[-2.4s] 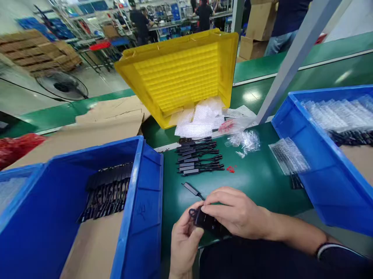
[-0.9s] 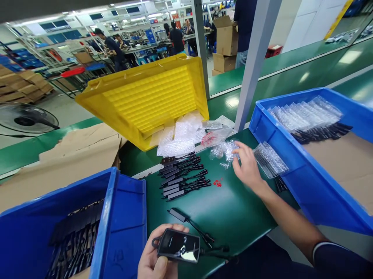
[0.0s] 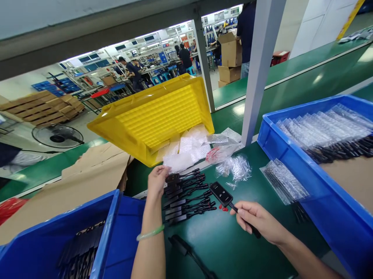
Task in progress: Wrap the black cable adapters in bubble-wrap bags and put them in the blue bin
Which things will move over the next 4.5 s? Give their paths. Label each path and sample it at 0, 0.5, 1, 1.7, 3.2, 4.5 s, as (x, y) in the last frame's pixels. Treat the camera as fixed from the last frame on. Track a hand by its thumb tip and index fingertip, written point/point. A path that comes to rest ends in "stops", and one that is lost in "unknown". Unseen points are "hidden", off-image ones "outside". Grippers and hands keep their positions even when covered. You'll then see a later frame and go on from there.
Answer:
black cable adapter: (221, 194) (226, 224) (229, 255) (235, 258) (218, 269) outside
clear bubble-wrap bag: (177, 163) (200, 239) (199, 238) (204, 237) (210, 265) outside
left hand: (171, 163)/(167, 169) (200, 241)/(199, 237) (215, 252)/(217, 257) (215, 251)/(217, 256) (198, 242)/(210, 230) outside/(148, 254)
right hand: (235, 209)/(231, 218) (246, 251)/(240, 256) (253, 278)/outside (260, 277)/outside outside outside

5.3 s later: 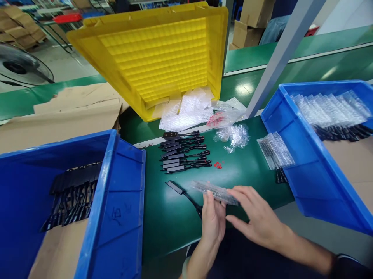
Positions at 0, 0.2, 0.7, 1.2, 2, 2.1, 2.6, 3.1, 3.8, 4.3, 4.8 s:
black cable adapter: (219, 194) (222, 189) (271, 150) hidden hidden hidden hidden hidden hidden hidden hidden
black cable adapter: (175, 188) (175, 188) (175, 188) (164, 196) (189, 196) (191, 197) (190, 214) (187, 210) (193, 208) (187, 207) (190, 204)
clear bubble-wrap bag: (215, 193) (220, 188) (268, 147) (267, 153) stops
left hand: (207, 189)/(213, 183) (217, 191)/(223, 183) (186, 184)/(175, 190) (162, 196)/(167, 190) (187, 206)/(181, 187) (187, 207)/(183, 187) (179, 210)/(191, 199) (181, 209)/(190, 195) (185, 208)/(192, 194) (182, 208)/(186, 193) (185, 204)/(189, 191)
right hand: (231, 211)/(226, 193) (233, 195)/(226, 194) (267, 154)/(271, 145) (250, 159)/(251, 148) (203, 201)/(196, 198) (202, 202)/(194, 202) (203, 203)/(190, 204) (201, 209)/(189, 212) (208, 199)/(191, 198) (203, 207)/(190, 209) (212, 183)/(210, 189)

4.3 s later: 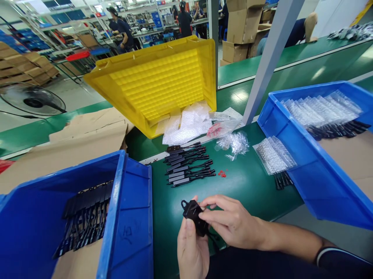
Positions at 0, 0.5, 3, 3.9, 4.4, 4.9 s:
black cable adapter: (196, 218) (199, 214) (228, 157) (207, 222) (214, 210) (266, 157)
clear bubble-wrap bag: hidden hidden (190, 199) (179, 225) (213, 210) (263, 157)
left hand: (191, 219)/(194, 204) (194, 214)/(197, 202) (189, 206)/(191, 187) (193, 222)/(194, 228) (224, 226)/(229, 229) (183, 185)/(179, 178)
right hand: (211, 216)/(199, 219) (217, 192)/(215, 197) (236, 177)/(228, 181) (228, 231)/(226, 240) (227, 218)/(214, 202) (276, 173)/(271, 155)

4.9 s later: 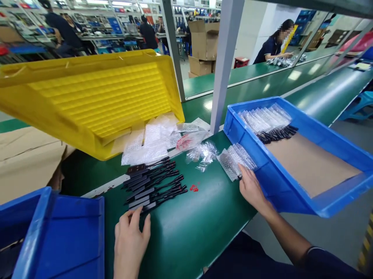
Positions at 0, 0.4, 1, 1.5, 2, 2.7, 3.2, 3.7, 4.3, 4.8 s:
black cable adapter: (147, 208) (152, 223) (134, 247) (165, 266) (155, 264) (170, 256) (174, 246) (158, 245) (168, 205) (184, 173)
left hand: (146, 215)/(141, 207) (154, 228)/(146, 226) (115, 261)/(124, 239) (149, 278)/(160, 243) (144, 276)/(154, 241) (159, 266)/(166, 236) (163, 253)/(167, 228) (143, 247)/(151, 229) (156, 205)/(160, 194) (166, 152)/(164, 152)
right hand: (241, 178)/(235, 162) (220, 181)/(218, 170) (203, 200)/(196, 199) (165, 256)/(153, 261) (163, 277)/outside (169, 241)/(169, 242) (173, 224)/(174, 222) (204, 158)/(203, 161) (180, 211)/(181, 226) (190, 180)/(189, 193)

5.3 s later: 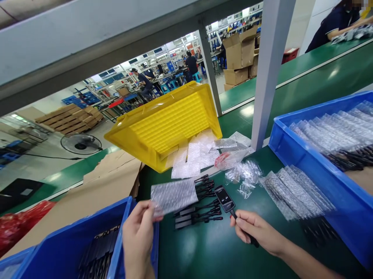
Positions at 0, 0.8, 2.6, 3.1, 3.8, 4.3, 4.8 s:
black cable adapter: (224, 199) (231, 270) hidden hidden hidden hidden hidden
clear bubble-wrap bag: (174, 196) (194, 265) hidden hidden hidden hidden hidden
bunch of bubble-wrapped adapters: (297, 194) (297, 194) (296, 196) (287, 198) (287, 204) stops
pile of clear film scraps: (244, 176) (244, 176) (244, 176) (244, 176) (244, 176) (252, 171) (250, 173)
left hand: (155, 202)/(157, 205) (216, 264)/(218, 273) unknown
right hand: (234, 216)/(231, 229) outside (276, 203)/(280, 185) (274, 203)/(290, 175) (280, 217)/(294, 189) stops

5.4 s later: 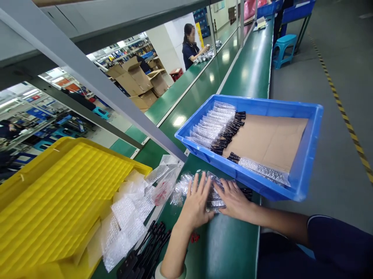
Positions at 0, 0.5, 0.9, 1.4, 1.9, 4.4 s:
bunch of bubble-wrapped adapters: (219, 195) (232, 215) (233, 244) (237, 243) (233, 226) (256, 191)
left hand: (211, 209)/(210, 178) (232, 229)/(212, 196) (229, 245)/(218, 231) (237, 248)/(229, 237) (244, 260)/(241, 235) outside
right hand: (221, 209)/(214, 184) (241, 243)/(243, 237) (236, 232)/(243, 221) (246, 221)/(244, 215) (244, 237)/(232, 195) (256, 251)/(232, 232)

